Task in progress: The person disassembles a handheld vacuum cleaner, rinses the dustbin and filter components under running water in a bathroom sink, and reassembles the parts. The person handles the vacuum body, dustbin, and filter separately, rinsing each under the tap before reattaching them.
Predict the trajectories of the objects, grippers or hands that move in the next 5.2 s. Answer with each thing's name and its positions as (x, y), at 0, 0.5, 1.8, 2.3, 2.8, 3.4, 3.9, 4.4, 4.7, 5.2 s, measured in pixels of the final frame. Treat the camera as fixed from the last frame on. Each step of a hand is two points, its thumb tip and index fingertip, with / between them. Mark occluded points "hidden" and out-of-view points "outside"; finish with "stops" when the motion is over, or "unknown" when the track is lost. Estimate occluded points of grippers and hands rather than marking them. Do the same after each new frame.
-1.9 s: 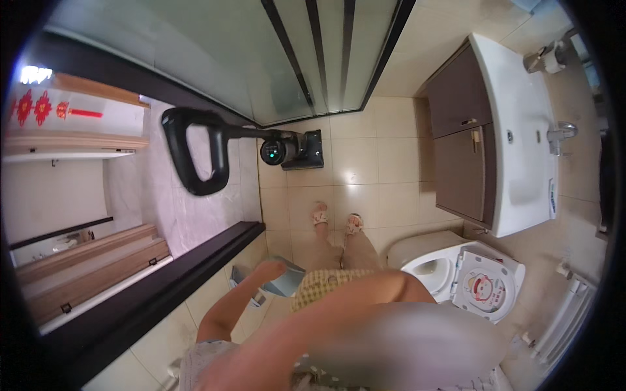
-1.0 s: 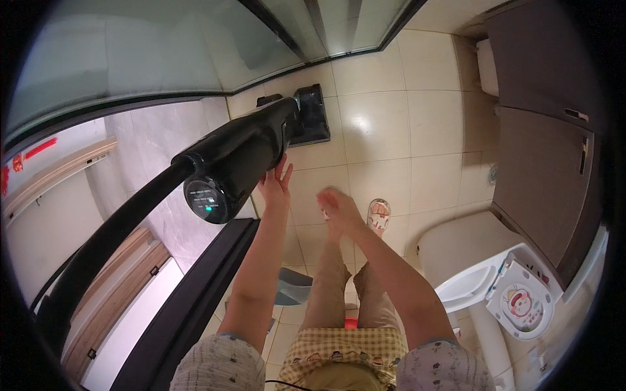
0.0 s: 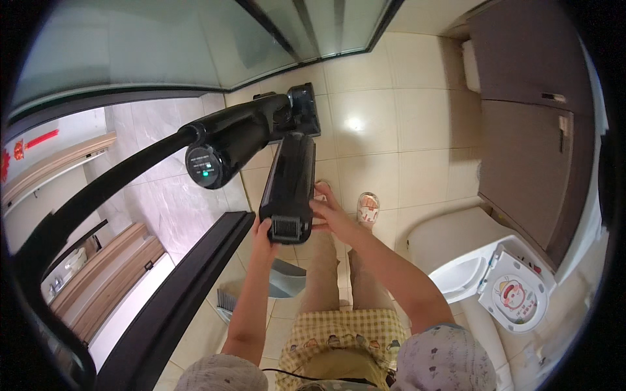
translucent grey vacuum tank: (292, 171) outside (454, 351) (438, 332) (466, 337) hidden hidden hidden hidden hidden
black tank lid and filter assembly: (288, 215) (342, 377) hidden hidden hidden hidden hidden hidden hidden hidden
left hand: (269, 220)/(270, 206) (317, 376)/(331, 337) unknown
right hand: (313, 202)/(314, 191) (398, 359)/(384, 349) (444, 329)/(450, 329) (435, 314)/(432, 313) (455, 320)/(456, 330) unknown

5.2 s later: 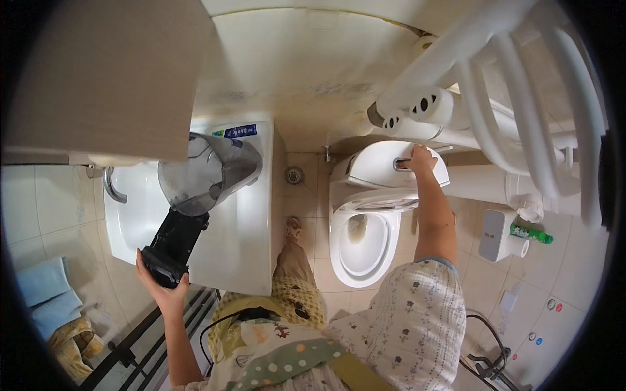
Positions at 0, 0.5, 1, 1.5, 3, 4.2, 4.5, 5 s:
black tank lid and filter assembly: (174, 245) (164, 246) (140, 231) (133, 231) (127, 231) (126, 220) (128, 220) (142, 214)
chrome faucet lever: (167, 135) (167, 135) (167, 135) (167, 135) (167, 135) (179, 127) (176, 130) (163, 136)
left hand: (182, 276)/(139, 250) (172, 274)/(136, 251) (142, 254)/(114, 225) (135, 253)/(108, 225) (133, 252)/(106, 227) (134, 244)/(106, 215) (135, 243)/(107, 214) (146, 233)/(121, 202)
right hand: (402, 164)/(415, 153) (373, 202)/(375, 200) (192, 235)/(192, 228) unknown

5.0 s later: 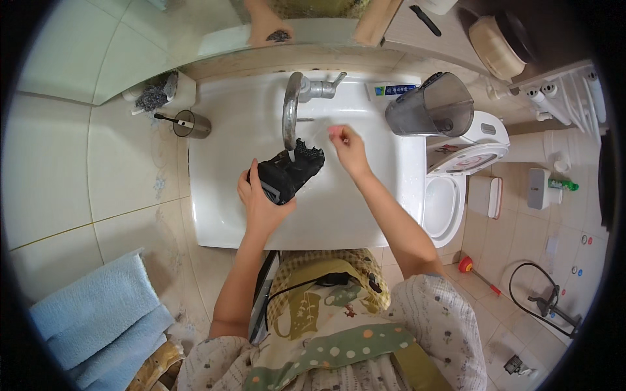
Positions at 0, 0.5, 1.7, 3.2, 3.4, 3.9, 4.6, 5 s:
black tank lid and filter assembly: (289, 173) (283, 175) (281, 173) (270, 177) (287, 168) (292, 163) (283, 164) (288, 164)
left hand: (289, 199)/(254, 161) (286, 198)/(257, 157) (286, 197)/(264, 154) (274, 205)/(246, 163) (287, 195)/(268, 151) (285, 189)/(271, 144) (277, 190)/(267, 147) (279, 189)/(267, 146)
right hand: (330, 134)/(331, 129) (305, 162)/(306, 160) (297, 156)/(297, 164) (282, 161)/(284, 170) (301, 148)/(298, 161) (299, 147)/(306, 157) stops

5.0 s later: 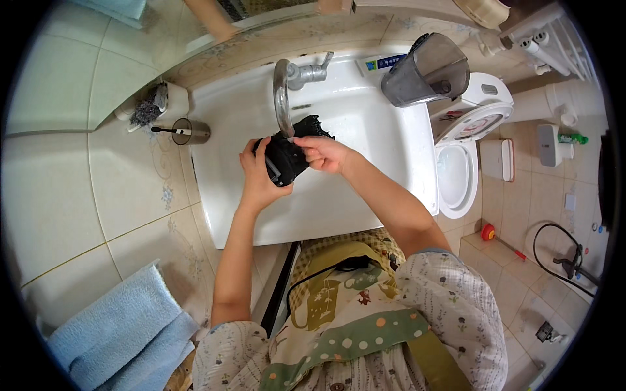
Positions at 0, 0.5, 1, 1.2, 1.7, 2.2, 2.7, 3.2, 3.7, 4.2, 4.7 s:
right hand: (297, 136)/(307, 144) (292, 151)/(305, 150) (290, 147)/(304, 149) (288, 147)/(298, 148) (291, 140)/(299, 146) (296, 139)/(300, 147) (297, 134)/(304, 145) (296, 153)/(308, 150) (301, 148)/(303, 142) (294, 135)/(301, 144) (288, 133)/(291, 142)

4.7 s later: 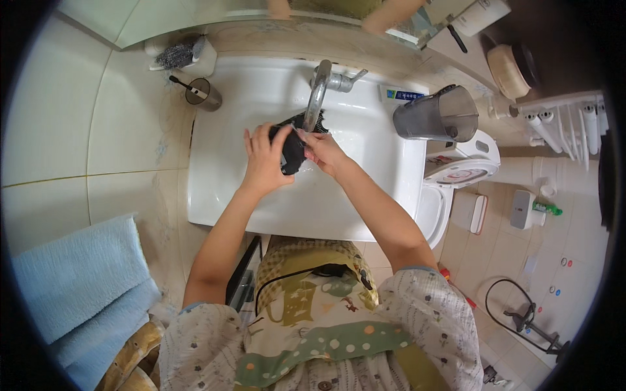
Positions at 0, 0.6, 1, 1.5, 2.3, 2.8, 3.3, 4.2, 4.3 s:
left hand: (291, 173)/(288, 129) (305, 163)/(273, 131) (299, 156)/(267, 129) (296, 155)/(271, 131) (297, 148)/(274, 133) (280, 137)/(279, 144) (278, 132)/(279, 141) (277, 135)/(287, 148) (277, 134)/(289, 149)
right hand: (300, 129)/(298, 138) (310, 148)/(308, 143) (304, 143)/(303, 142) (302, 143)/(302, 143) (298, 138)/(301, 137) (307, 155)/(306, 139) (298, 148)/(297, 142) (294, 141)/(295, 144) (294, 140)/(295, 142)

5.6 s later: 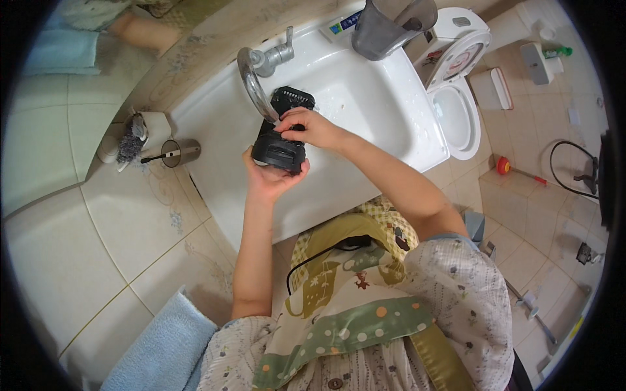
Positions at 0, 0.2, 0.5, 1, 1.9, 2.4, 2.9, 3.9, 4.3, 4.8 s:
black tank lid and filter assembly: (283, 134) (284, 138) (276, 139) (275, 145) (285, 152) (284, 155) (276, 152) (289, 138) (289, 136) (280, 132)
left hand: (257, 143)/(287, 141) (256, 148)/(287, 146) (251, 155)/(281, 147) (264, 162)/(273, 161) (255, 162)/(291, 161) (258, 158)/(283, 163) (250, 158)/(278, 164) (271, 164)/(259, 162) (288, 154)/(251, 157) (282, 144)/(247, 147)
right hand: (286, 140)/(277, 130) (290, 145)/(279, 135) (287, 141)/(296, 116) (275, 137)/(284, 126) (292, 145)/(282, 140) (294, 140)/(278, 129) (281, 143)/(266, 128) (300, 134)/(302, 136) (301, 127)/(306, 131) (301, 129)/(300, 114)

